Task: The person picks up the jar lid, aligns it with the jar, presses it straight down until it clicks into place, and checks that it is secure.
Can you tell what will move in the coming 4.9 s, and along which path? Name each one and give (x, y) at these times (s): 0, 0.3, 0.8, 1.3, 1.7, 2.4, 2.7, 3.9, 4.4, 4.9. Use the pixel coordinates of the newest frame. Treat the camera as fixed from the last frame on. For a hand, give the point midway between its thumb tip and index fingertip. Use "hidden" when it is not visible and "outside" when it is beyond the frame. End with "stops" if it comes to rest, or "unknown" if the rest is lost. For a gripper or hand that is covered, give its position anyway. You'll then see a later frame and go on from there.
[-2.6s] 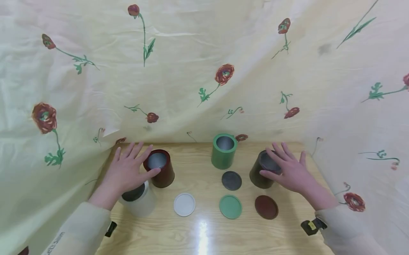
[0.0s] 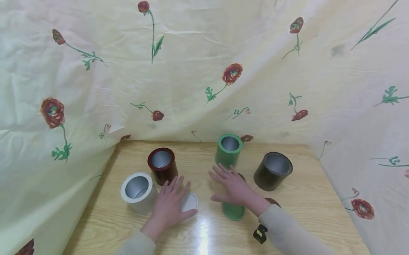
white round lid: (190, 203) (190, 203) (190, 203) (190, 203) (189, 203) (193, 203) (193, 203) (197, 193) (197, 183) (190, 173)
left hand: (200, 196) (198, 199) (193, 201) (192, 203) (194, 203) (196, 203) (195, 204) (199, 196) (199, 186) (192, 177)
right hand: (217, 184) (213, 188) (210, 192) (208, 196) (206, 198) (208, 199) (208, 201) (210, 192) (210, 183) (204, 173)

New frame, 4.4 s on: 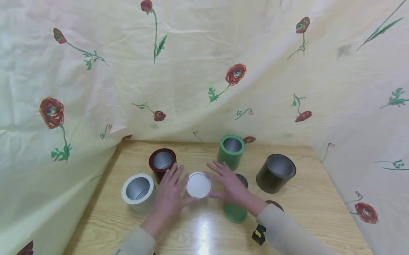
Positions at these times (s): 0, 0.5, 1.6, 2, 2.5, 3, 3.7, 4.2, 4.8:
white round lid: (199, 185) (192, 175) (163, 172) (153, 176) (146, 182) (141, 184) (138, 185) stops
left hand: (200, 188) (194, 178) (163, 174) (154, 178) (148, 184) (143, 187) (139, 188) stops
right hand: (212, 185) (206, 175) (178, 171) (168, 176) (161, 181) (156, 184) (152, 184) stops

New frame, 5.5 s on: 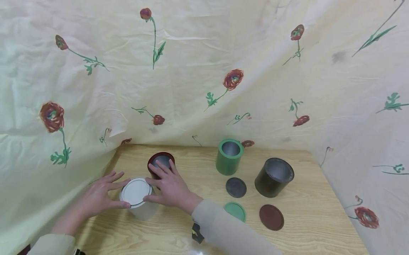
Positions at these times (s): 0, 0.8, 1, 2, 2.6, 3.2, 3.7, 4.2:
left hand: (137, 194) (139, 191) (140, 191) (141, 193) (141, 193) (150, 177) (168, 170) (191, 168)
right hand: (151, 189) (150, 188) (150, 188) (149, 190) (150, 188) (169, 179) (192, 173) (213, 173)

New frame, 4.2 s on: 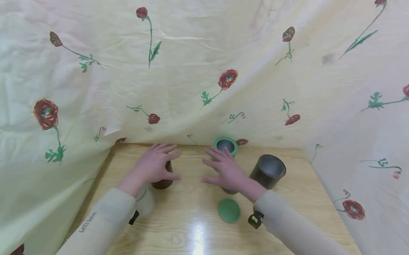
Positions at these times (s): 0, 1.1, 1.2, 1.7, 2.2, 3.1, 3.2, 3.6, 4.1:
left hand: (188, 166) (213, 179) (214, 181) (221, 192) (222, 198) (226, 206) (226, 207) (228, 209) (229, 210)
right hand: (209, 171) (232, 182) (234, 184) (239, 195) (242, 203) (244, 209) (244, 209) (243, 209) (241, 210)

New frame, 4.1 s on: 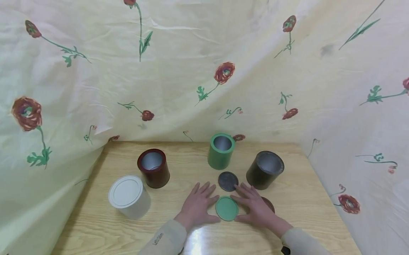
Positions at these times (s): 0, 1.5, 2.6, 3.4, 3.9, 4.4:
green round lid: (227, 208) (223, 198) (226, 158) (226, 145) stops
left hand: (226, 208) (224, 197) (225, 158) (226, 146) stops
right hand: (238, 207) (236, 198) (240, 158) (240, 145) stops

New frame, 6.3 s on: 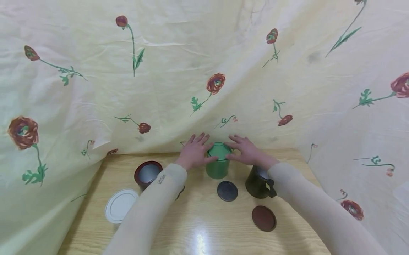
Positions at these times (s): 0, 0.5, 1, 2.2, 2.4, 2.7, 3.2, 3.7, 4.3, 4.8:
left hand: (222, 150) (223, 151) (223, 151) (223, 151) (222, 150) (221, 155) (218, 167) (218, 180) (221, 185) (225, 190)
right hand: (233, 150) (233, 151) (232, 152) (232, 150) (231, 149) (234, 152) (236, 164) (234, 185) (232, 193) (233, 196)

